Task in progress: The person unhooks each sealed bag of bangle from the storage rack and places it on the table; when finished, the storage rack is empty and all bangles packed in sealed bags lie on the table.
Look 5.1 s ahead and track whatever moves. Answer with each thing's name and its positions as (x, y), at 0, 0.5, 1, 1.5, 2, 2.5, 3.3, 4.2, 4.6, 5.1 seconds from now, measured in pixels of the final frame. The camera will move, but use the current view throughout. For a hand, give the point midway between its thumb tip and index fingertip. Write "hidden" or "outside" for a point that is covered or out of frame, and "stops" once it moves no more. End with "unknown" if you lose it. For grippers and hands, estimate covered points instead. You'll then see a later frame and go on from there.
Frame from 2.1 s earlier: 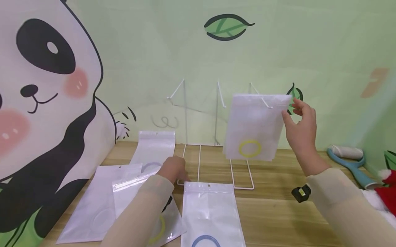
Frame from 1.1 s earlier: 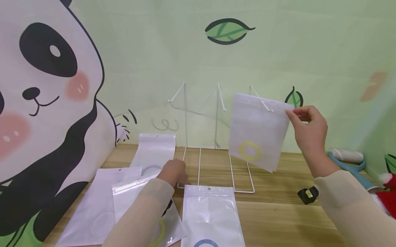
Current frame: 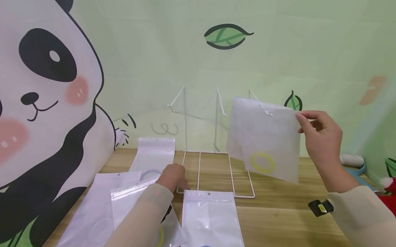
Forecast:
sealed bag with yellow bangle: (269, 141) (272, 149) (271, 154) (265, 169) (263, 197) (264, 206) (265, 208) (264, 234) stops
right hand: (287, 115) (295, 117) (296, 122) (289, 135) (283, 151) (278, 160) (281, 162) (271, 182) (271, 184) (273, 167)

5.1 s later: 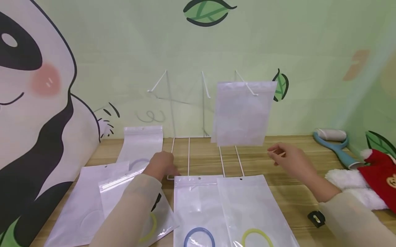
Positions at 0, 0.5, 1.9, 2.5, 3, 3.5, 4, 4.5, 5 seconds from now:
sealed bag with clear bangle: (244, 114) (244, 114) (243, 113) (245, 117) (256, 121) (263, 130) (269, 128) (286, 131) (299, 148)
right hand: (260, 150) (266, 105) (263, 93) (267, 96) (273, 98) (281, 100) (293, 98) (310, 104) (319, 118)

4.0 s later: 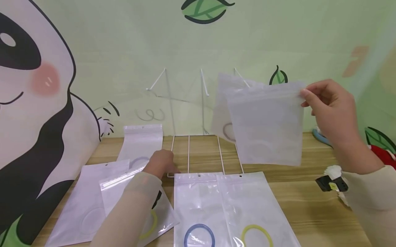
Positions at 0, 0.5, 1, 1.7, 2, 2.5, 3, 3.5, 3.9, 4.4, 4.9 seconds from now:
sealed bag with clear bangle: (267, 125) (284, 127) (297, 144) (296, 143) (288, 143) (282, 148) (281, 149) (279, 151) stops
sealed bag with purple bangle: (225, 110) (225, 110) (225, 110) (225, 110) (225, 110) (225, 110) (225, 110) (225, 110) (225, 110) (225, 110) (241, 109)
right hand: (292, 95) (308, 101) (317, 115) (313, 112) (302, 114) (294, 124) (291, 128) (292, 124) (274, 106) (261, 83) (261, 85)

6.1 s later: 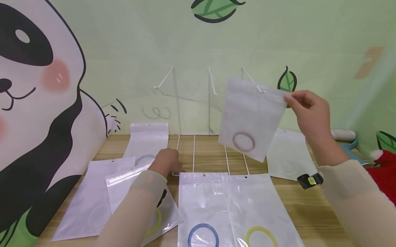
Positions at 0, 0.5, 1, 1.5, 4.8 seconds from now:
sealed bag with purple bangle: (253, 120) (256, 124) (262, 125) (280, 146) hidden
right hand: (277, 99) (283, 100) (290, 100) (309, 117) unknown

